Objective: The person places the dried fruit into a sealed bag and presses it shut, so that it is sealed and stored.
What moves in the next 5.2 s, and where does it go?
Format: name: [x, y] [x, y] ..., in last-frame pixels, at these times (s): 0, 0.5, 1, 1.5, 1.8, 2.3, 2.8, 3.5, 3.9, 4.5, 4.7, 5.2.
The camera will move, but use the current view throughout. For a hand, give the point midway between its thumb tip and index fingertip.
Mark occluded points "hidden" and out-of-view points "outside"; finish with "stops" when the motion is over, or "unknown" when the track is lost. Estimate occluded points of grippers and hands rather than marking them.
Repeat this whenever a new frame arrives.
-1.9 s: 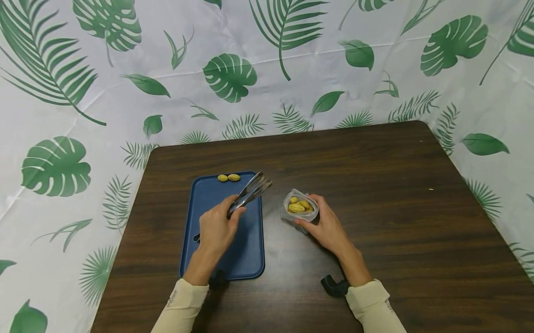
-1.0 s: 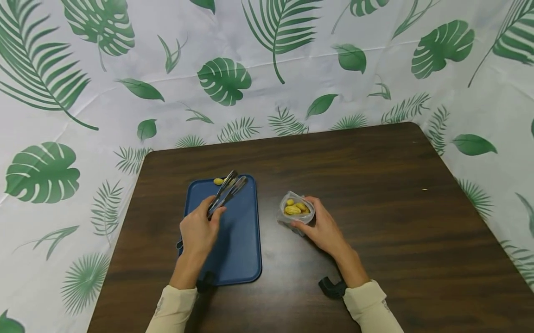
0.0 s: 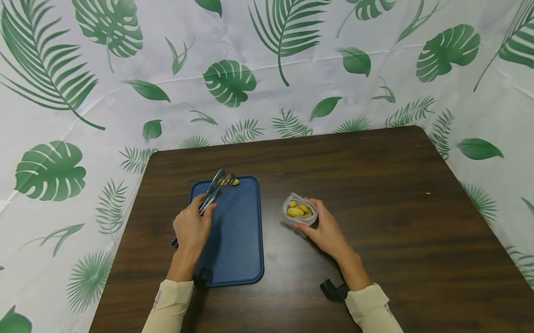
metal tongs: [206, 203] [203, 203] [202, 201] [202, 201] [202, 202] [201, 203] [197, 204] [196, 205] [199, 206] [203, 208] [207, 209] [219, 211]
yellow dried fruit piece: [222, 182] [222, 182] [222, 182] [222, 182] [222, 181] [222, 180] [219, 177] [220, 174] [221, 176] [228, 177] [231, 178] [247, 183]
left hand: [212, 200] [210, 199] [208, 198] [208, 198] [208, 200] [207, 201] [203, 202] [203, 202] [204, 205] [209, 207] [212, 208] [225, 211]

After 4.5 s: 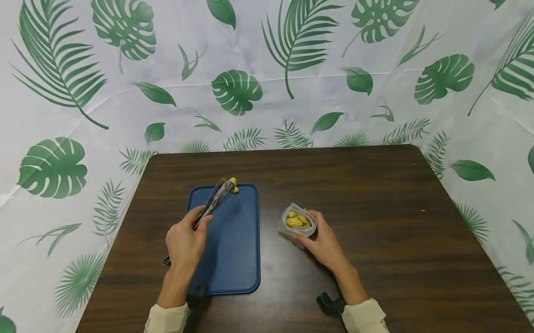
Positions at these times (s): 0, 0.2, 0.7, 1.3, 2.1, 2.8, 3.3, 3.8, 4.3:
metal tongs: [204, 212] [208, 214] [221, 216] [231, 220] [248, 226] [259, 229] [250, 224] [238, 221] [228, 214]
yellow dried fruit piece: [232, 182] [235, 183] [251, 189] [263, 195] [284, 203] [296, 209] hidden hidden hidden
left hand: [211, 211] [214, 213] [226, 216] [237, 220] [256, 225] [268, 228] [259, 223] [248, 220] [237, 213]

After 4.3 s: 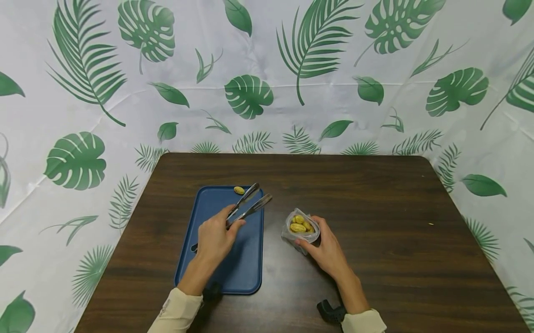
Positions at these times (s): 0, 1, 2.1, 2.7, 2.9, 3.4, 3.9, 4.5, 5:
metal tongs: [234, 215] [219, 209] [217, 207] [217, 208] [216, 208] [213, 210] [209, 210] [206, 210] [206, 214]
left hand: [243, 214] [229, 204] [225, 204] [225, 205] [224, 207] [221, 207] [219, 207] [215, 207] [215, 211]

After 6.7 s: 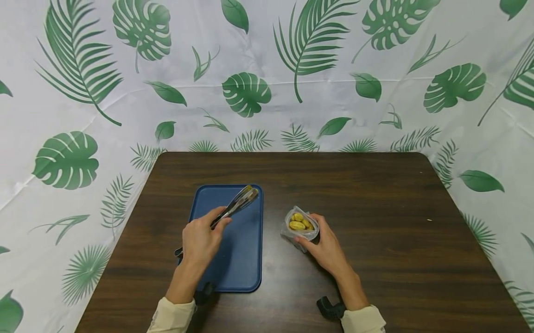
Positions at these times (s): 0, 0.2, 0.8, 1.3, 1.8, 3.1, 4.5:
metal tongs: [223, 216] [228, 215] [238, 219] [247, 223] [255, 227] [264, 226] [238, 218]
yellow dried fruit piece: [250, 192] [256, 194] [269, 200] [279, 206] [290, 209] hidden hidden
left hand: [232, 214] [236, 215] [247, 219] [257, 222] [266, 226] [273, 226] [248, 217]

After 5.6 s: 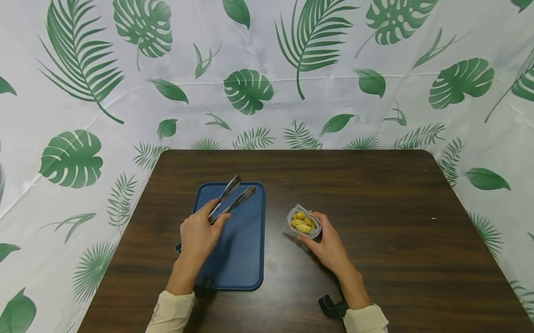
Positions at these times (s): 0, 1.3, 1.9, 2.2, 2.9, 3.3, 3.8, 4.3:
metal tongs: [217, 212] [185, 215] [172, 219] [167, 226] stops
clear zip bag of dried fruit: [302, 224] [302, 224] [302, 224] [301, 224] [300, 223] [290, 233] [292, 237] [286, 226]
left hand: [227, 207] [195, 207] [179, 210] [174, 217] [199, 206] [271, 214] [281, 226] [279, 216]
right hand: [307, 225] [307, 225] [307, 225] [307, 225] [307, 220] [296, 222] [300, 219] [303, 222]

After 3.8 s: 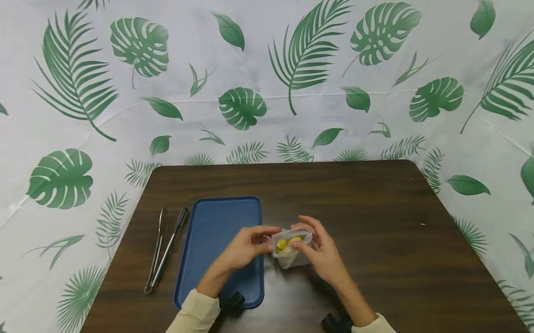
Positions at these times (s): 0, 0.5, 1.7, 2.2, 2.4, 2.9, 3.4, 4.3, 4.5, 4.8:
clear zip bag of dried fruit: [291, 248] [285, 237] [285, 215] [282, 202] [289, 207] [291, 206] [282, 202] [297, 214] [294, 216] [291, 219]
left hand: [280, 237] [277, 228] [269, 196] [264, 171] [274, 178] [278, 185] [266, 210] [271, 232] [271, 234] [274, 223]
right hand: [299, 230] [301, 233] [303, 231] [303, 241] [303, 248] [314, 206] [310, 190] [329, 187] [325, 189] [314, 200]

